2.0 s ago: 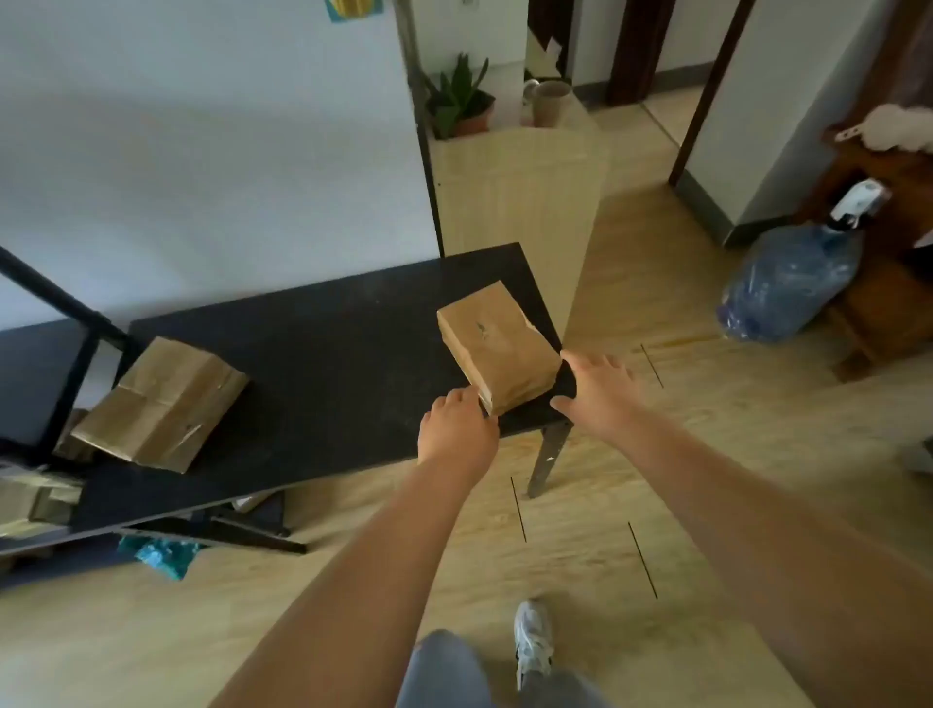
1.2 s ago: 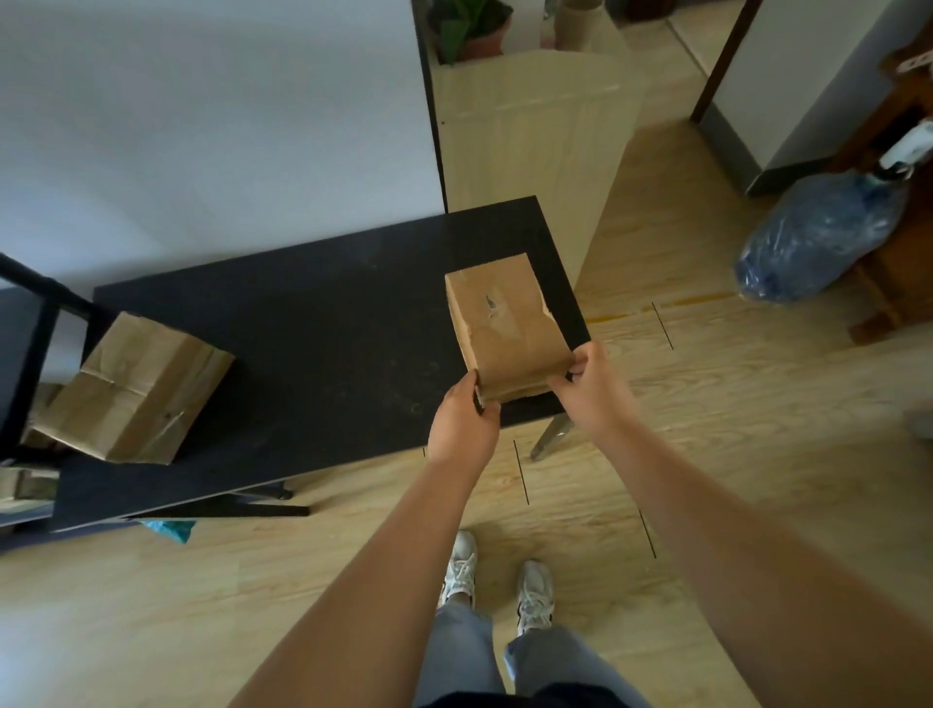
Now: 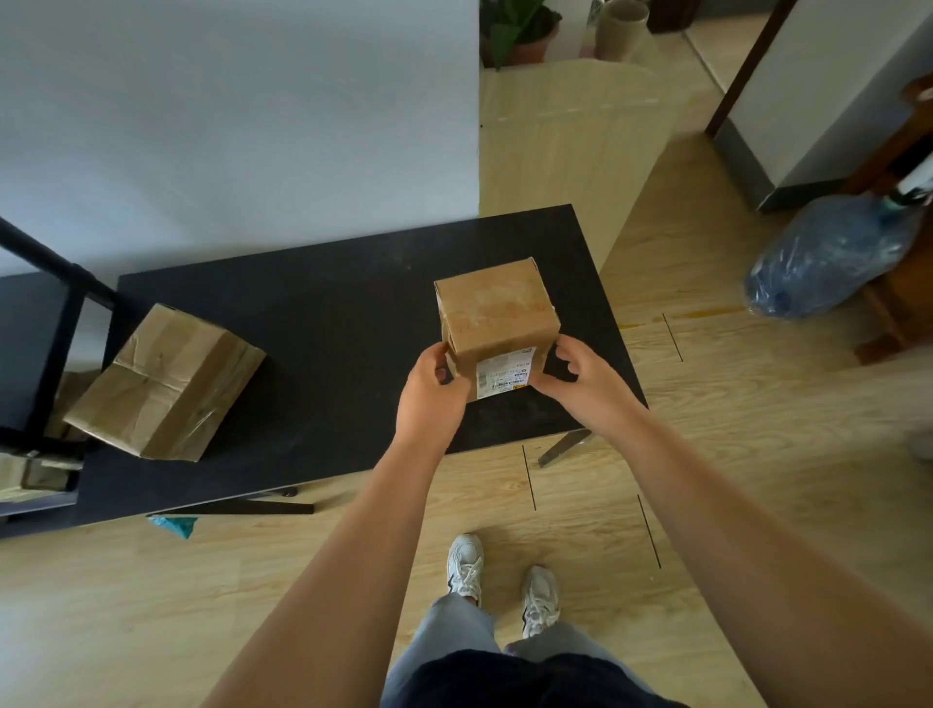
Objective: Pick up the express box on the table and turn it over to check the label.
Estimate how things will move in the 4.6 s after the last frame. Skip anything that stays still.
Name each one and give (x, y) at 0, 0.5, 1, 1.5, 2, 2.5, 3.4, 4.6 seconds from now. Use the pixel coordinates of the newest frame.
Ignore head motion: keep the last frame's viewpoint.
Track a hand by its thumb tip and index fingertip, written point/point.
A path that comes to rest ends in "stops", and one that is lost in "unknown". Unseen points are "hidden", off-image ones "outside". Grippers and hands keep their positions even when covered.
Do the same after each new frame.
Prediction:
brown cardboard express box: (497, 326) (495, 352) (489, 364) (487, 359) (491, 348) (489, 358) (498, 380) (538, 355)
left hand: (466, 370)/(448, 340) (459, 358)/(450, 341) (459, 381)/(464, 372) (440, 380)/(460, 320) (471, 365)/(455, 351) (449, 391)/(458, 383) (455, 390)/(442, 374) (490, 384)/(467, 341)
right hand: (526, 371)/(553, 331) (534, 358)/(542, 330) (518, 378)/(521, 337) (519, 374)/(523, 339) (513, 401)/(506, 366) (548, 381)/(527, 347) (527, 389)/(535, 361) (592, 370)/(589, 326)

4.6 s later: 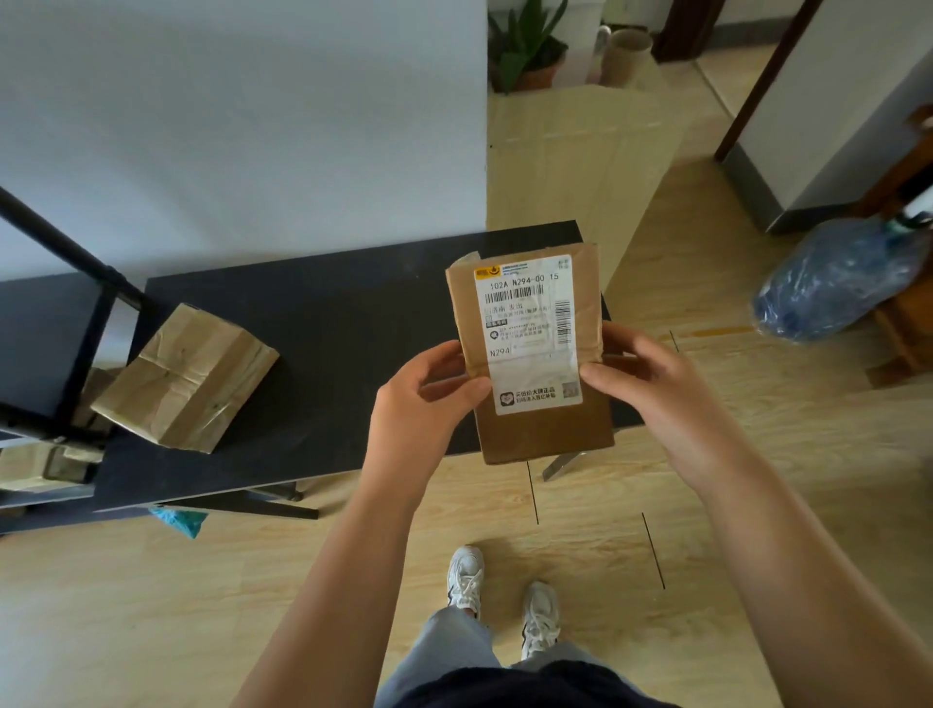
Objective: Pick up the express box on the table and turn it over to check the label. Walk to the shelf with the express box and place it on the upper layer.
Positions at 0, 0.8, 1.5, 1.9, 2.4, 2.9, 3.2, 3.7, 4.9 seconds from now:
brown cardboard express box: (531, 353) (534, 349) (259, 478) outside outside outside outside outside outside
left hand: (484, 378)/(465, 339) (495, 381)/(483, 353) (41, 670)/(54, 639) outside outside outside outside outside unknown
right hand: (579, 367)/(579, 328) (600, 377)/(593, 346) (158, 577)/(172, 524) outside outside outside outside outside unknown

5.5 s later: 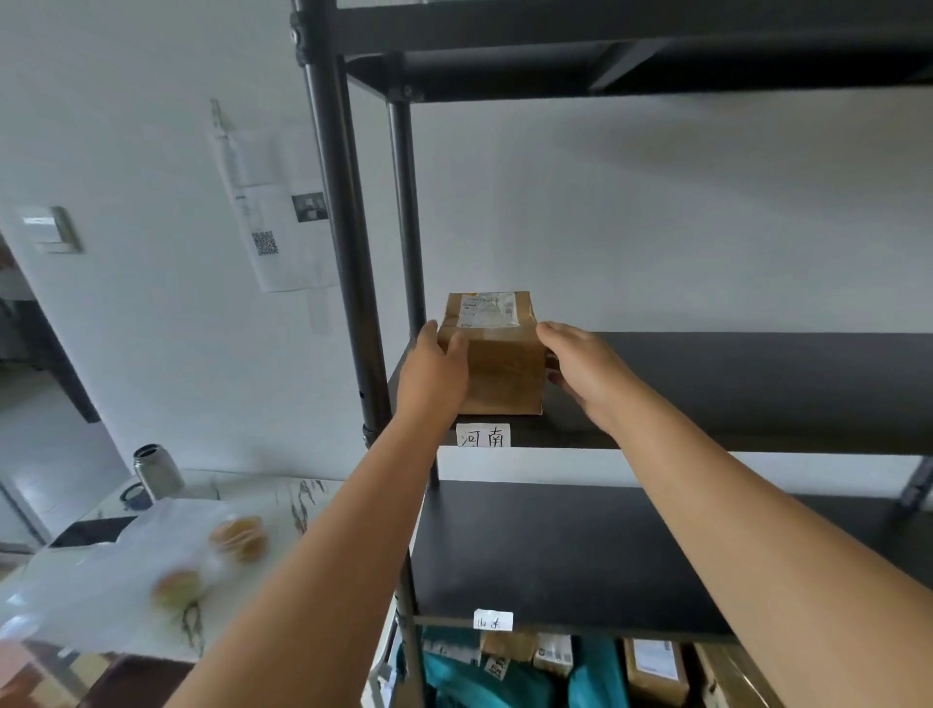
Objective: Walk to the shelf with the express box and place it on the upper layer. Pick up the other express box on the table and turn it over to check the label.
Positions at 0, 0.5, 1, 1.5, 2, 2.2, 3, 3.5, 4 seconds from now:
left hand: (459, 328)/(437, 316) (614, 400)/(606, 355) outside outside outside outside outside outside outside
right hand: (536, 321)/(525, 326) (720, 384)/(727, 349) outside outside outside outside outside outside outside

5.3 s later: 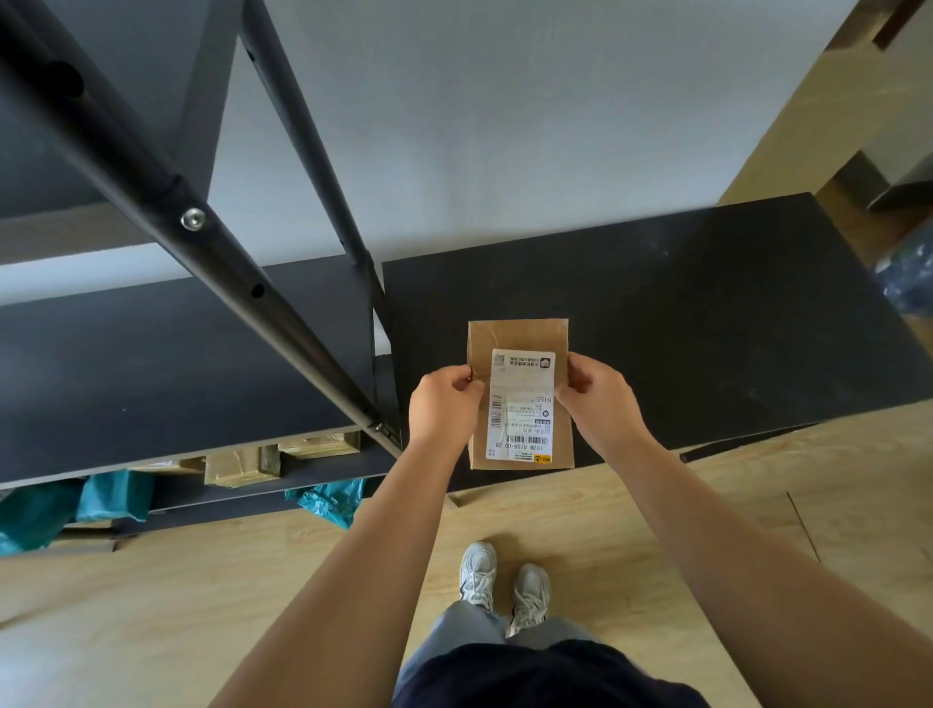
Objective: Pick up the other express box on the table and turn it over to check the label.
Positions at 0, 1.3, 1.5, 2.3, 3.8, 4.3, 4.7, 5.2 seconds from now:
brown cardboard express box: (519, 394) (524, 362) (519, 365) (518, 379) (512, 398) (548, 348) (561, 283) (573, 298)
left hand: (475, 376)/(470, 362) (490, 384)/(476, 336) (492, 391)/(472, 360) (481, 374)/(472, 337) (481, 387)/(480, 399) (511, 336)/(487, 348) (522, 296)/(487, 265) (520, 352)/(485, 245)
right hand: (550, 378)/(543, 375) (572, 378)/(584, 348) (565, 391)/(575, 359) (560, 401)/(555, 374) (534, 387)/(543, 398) (583, 318)/(585, 342) (634, 283)/(619, 287) (664, 332)/(647, 295)

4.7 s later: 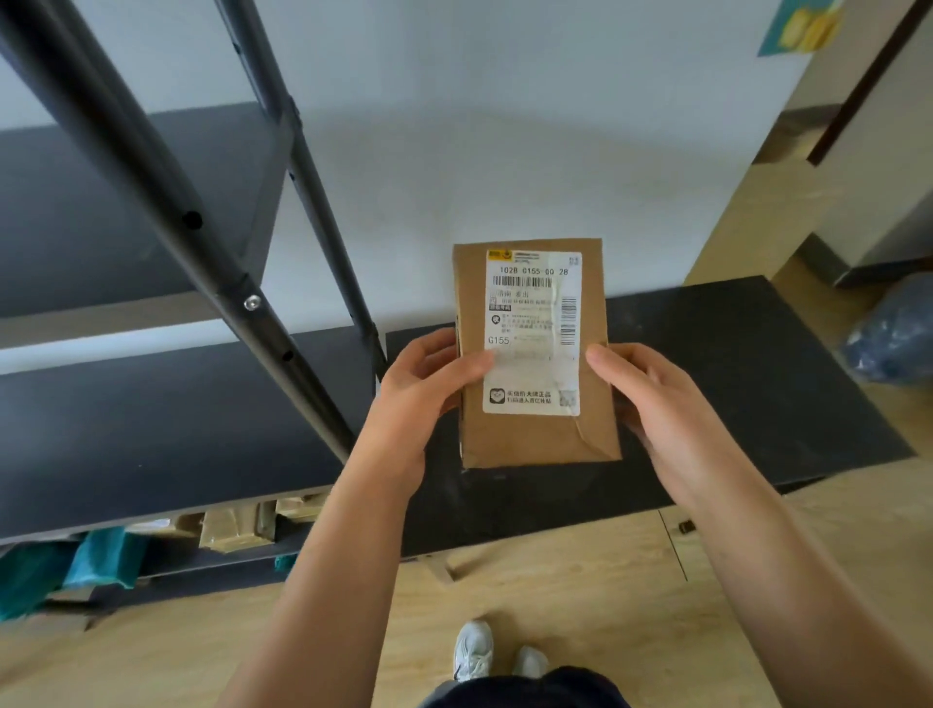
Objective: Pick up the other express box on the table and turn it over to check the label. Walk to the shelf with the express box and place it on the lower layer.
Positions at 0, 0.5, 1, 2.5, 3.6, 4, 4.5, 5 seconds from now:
brown cardboard express box: (534, 352) (542, 366) (553, 397) outside outside outside outside outside
left hand: (496, 361)/(471, 337) (490, 402)/(466, 322) (514, 426)/(480, 356) outside outside outside outside outside
right hand: (584, 351)/(577, 355) (608, 389)/(594, 360) (618, 415)/(603, 394) outside outside outside outside outside

